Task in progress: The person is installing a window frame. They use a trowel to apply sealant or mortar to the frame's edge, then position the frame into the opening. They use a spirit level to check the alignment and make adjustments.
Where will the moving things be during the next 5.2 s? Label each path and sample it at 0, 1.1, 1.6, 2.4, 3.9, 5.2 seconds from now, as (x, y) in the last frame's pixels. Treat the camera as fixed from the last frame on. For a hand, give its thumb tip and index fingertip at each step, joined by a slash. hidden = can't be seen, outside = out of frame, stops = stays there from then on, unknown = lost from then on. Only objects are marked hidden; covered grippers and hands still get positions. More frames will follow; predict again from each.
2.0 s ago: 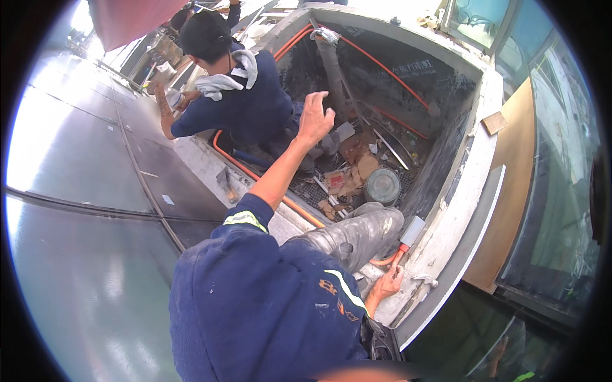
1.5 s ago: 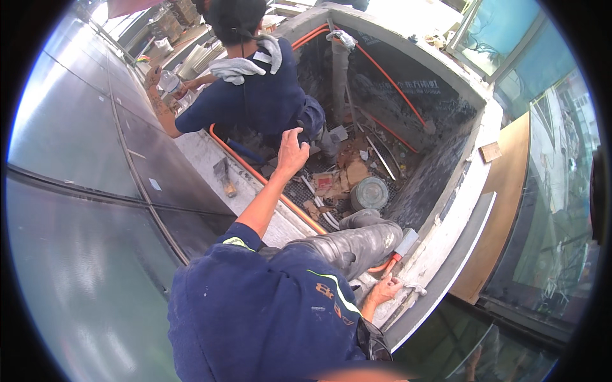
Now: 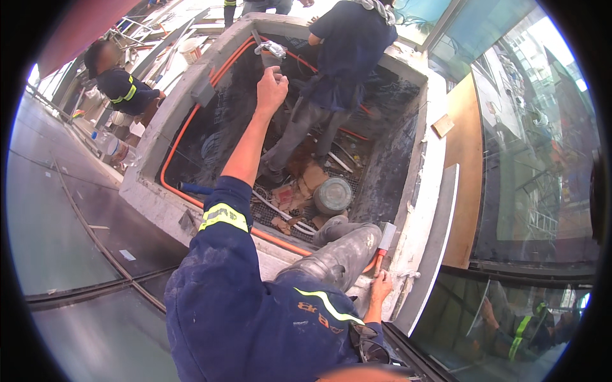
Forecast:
green spirit level: hidden hidden (396, 25) (396, 25) (396, 25) (453, 195)
left hand: (285, 78)/(277, 69) (302, 65)/(299, 60) (352, 47)/(354, 39) (376, 57)/(375, 42) (310, 49)/(288, 39) (276, 125)/(272, 119)
right hand: (382, 272)/(380, 270) (378, 277)/(379, 275) (382, 267)/(381, 266) (389, 233)/(391, 227) (372, 192)/(390, 180) (445, 179)/(451, 165)

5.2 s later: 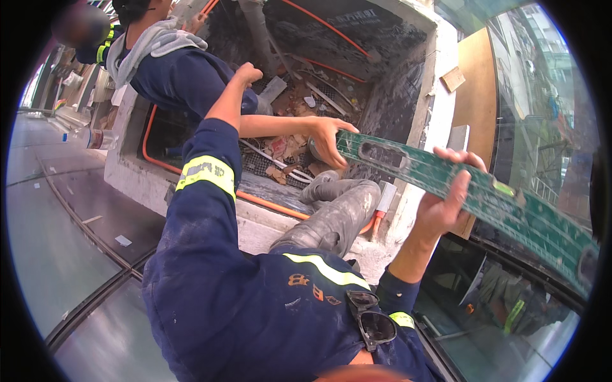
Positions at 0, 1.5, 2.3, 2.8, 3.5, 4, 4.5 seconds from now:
green spirit level: (469, 188) (507, 361) (478, 315) (470, 253) (439, 227) (439, 221) (436, 225)
left hand: (258, 76)/(254, 69) (413, 186)/(423, 183) (501, 352)/(530, 334) (465, 282)/(478, 280) (458, 241)/(469, 230) (384, 242)/(400, 227) (380, 250)/(386, 237)
right hand: (463, 171)/(472, 153) (510, 376)/(523, 354) (492, 310)/(491, 311) (443, 265)/(459, 257) (428, 226)/(433, 225) stops

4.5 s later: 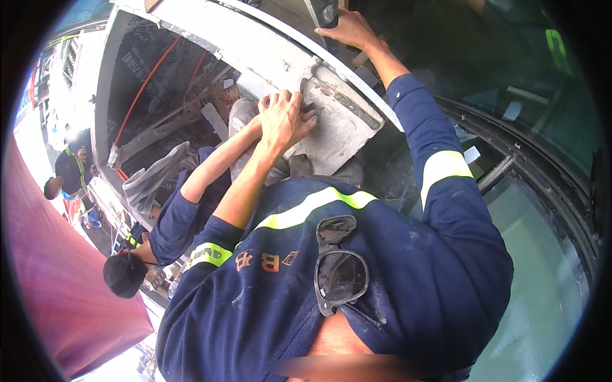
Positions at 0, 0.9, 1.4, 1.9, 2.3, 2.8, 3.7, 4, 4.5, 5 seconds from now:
green spirit level: (325, 11) outside outside outside outside outside outside outside outside outside
small marker pen: (308, 108) (264, 41) (269, 34) (268, 33) (266, 31) (265, 33) (174, 64) (152, 91) (124, 127) (114, 140)
left hand: (312, 118)/(299, 103) (272, 45)/(262, 39) (278, 35)/(267, 29) (278, 36)/(267, 28) (276, 33)/(265, 26) (271, 39)/(262, 28) (174, 69)/(173, 64) (153, 95)/(152, 90) (121, 125)/(122, 125) (115, 142)/(116, 141)
right hand: (316, 31)/(325, 16) (324, 33)/(331, 19) (324, 35)/(333, 20) (322, 36)/(330, 22) (322, 37)/(330, 21) (321, 38)/(328, 20) (321, 37)/(332, 24) (326, 32)/(332, 22) (334, 29)/(336, 23) (333, 33)/(334, 25)

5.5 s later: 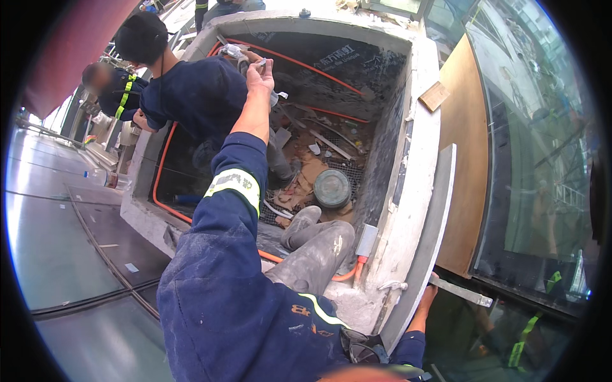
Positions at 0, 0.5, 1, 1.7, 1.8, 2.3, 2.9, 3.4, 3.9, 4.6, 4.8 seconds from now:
green spirit level: (461, 291) (463, 298) (464, 298) (467, 299) (463, 301) (453, 287) (427, 259) (400, 222) (402, 216) stops
small marker pen: (260, 63) (282, 58) (275, 58) hidden hidden hidden hidden hidden hidden hidden hidden
left hand: (260, 62)/(260, 60) (279, 56)/(280, 57) (267, 55)/(270, 55) (253, 59)/(254, 59) (252, 65)/(253, 61) (271, 75)/(271, 75) (400, 206)/(391, 187) (402, 204)/(392, 185) stops
right hand: (421, 276)/(427, 273) (424, 276)/(430, 273) (425, 274)/(432, 270) (425, 275)/(432, 271) (423, 277)/(430, 272) (416, 276)/(425, 272) (407, 266)/(421, 260) (399, 245)/(406, 240) (399, 240)/(405, 236) (398, 233)/(399, 231) (398, 233)/(398, 233)

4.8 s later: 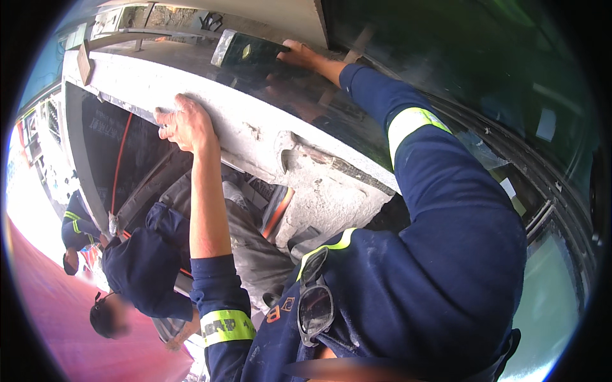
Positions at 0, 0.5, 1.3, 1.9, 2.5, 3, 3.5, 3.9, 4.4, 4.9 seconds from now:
green spirit level: (247, 52) (255, 53) (251, 49) (260, 56) (273, 51) (265, 52) (266, 54) (271, 53) stops

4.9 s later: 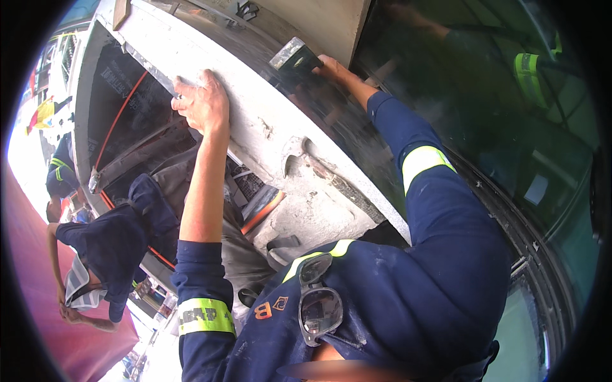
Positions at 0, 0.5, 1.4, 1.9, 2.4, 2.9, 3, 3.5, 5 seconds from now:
green spirit level: (297, 59) (387, 42) (481, 173) (173, 113) (256, 141) (267, 154) (263, 157) (267, 166) (268, 186)
left hand: (206, 71)/(173, 84) (221, 67)/(183, 81) (227, 55)/(191, 68) (62, 109)/(111, 30) (228, 83)/(199, 96) (230, 87)/(202, 106) (224, 90)/(197, 107) (217, 81)/(163, 91) (210, 31)/(211, 25)
right hand: (308, 69)/(308, 62) (337, 31)/(336, 28) unknown

